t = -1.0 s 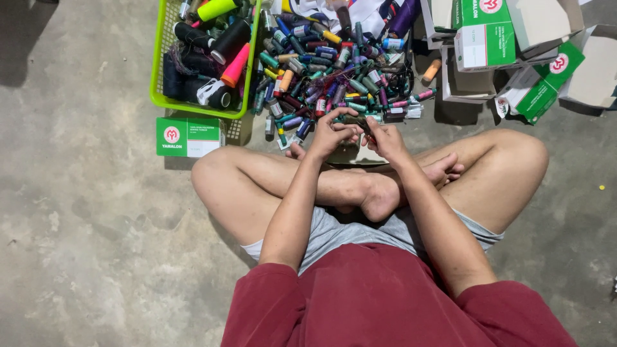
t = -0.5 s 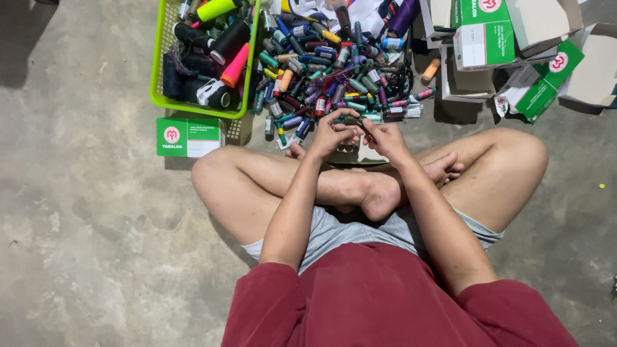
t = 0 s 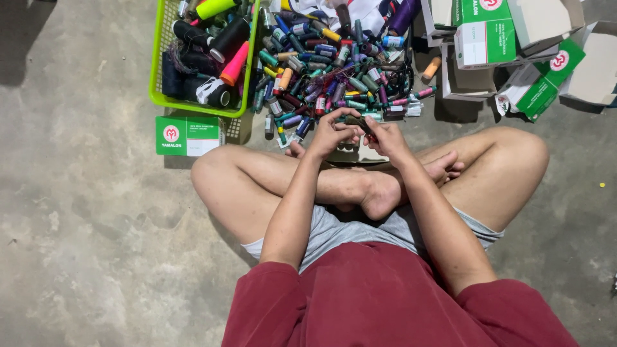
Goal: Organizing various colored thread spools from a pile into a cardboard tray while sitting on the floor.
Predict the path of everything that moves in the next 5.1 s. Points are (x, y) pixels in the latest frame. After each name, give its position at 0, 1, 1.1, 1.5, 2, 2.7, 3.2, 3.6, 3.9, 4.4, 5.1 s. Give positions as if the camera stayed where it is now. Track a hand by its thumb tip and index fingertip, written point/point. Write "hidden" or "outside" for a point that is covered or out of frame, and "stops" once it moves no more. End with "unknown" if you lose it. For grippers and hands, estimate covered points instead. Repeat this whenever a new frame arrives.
dark olive thread spool: (349, 120) (349, 121) (350, 120) (351, 121) (352, 120) (345, 133) (352, 150) (362, 143) (367, 137) stops
black and red thread snips: (367, 131) (368, 130) (376, 128) (385, 117) (380, 118) (387, 125) (380, 127) (373, 133) (381, 129) (381, 137) (404, 124)
left hand: (355, 132)/(359, 114) (354, 132)/(359, 114) (353, 131)/(357, 113) (357, 135)/(362, 116) (356, 132)/(360, 113) (352, 140)/(359, 135) (354, 157)/(358, 155) (356, 153)/(363, 147) (332, 129)/(331, 123) (328, 132)/(326, 127) (336, 135)/(328, 119)
right hand: (366, 116)/(365, 141) (366, 114)/(365, 143) (373, 111)/(368, 141) (363, 118)/(372, 124) (362, 124)/(367, 125) (377, 130)/(379, 136) (376, 135)/(382, 139) (367, 138)/(374, 142) (371, 135)/(378, 138) (373, 138)/(374, 140) (400, 128)/(400, 123)

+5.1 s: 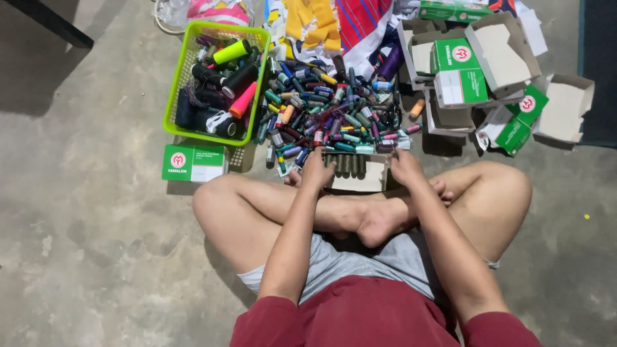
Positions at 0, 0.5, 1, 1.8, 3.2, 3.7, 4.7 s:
black and red thread snips: (395, 154) (395, 141) (491, 155) (541, 167) (529, 161) (530, 155) (558, 156)
left hand: (334, 163)/(325, 149) (334, 143)/(331, 136) (428, 160)/(435, 149) (550, 163)/(512, 146) (546, 161)/(515, 156) (547, 161)/(510, 142) (552, 161)/(511, 144)
right hand: (392, 158)/(391, 154) (392, 144)/(394, 135) (479, 151)/(490, 146) (549, 154)/(542, 157) (520, 152)/(517, 159) (519, 147)/(517, 147) (567, 148)/(559, 147)

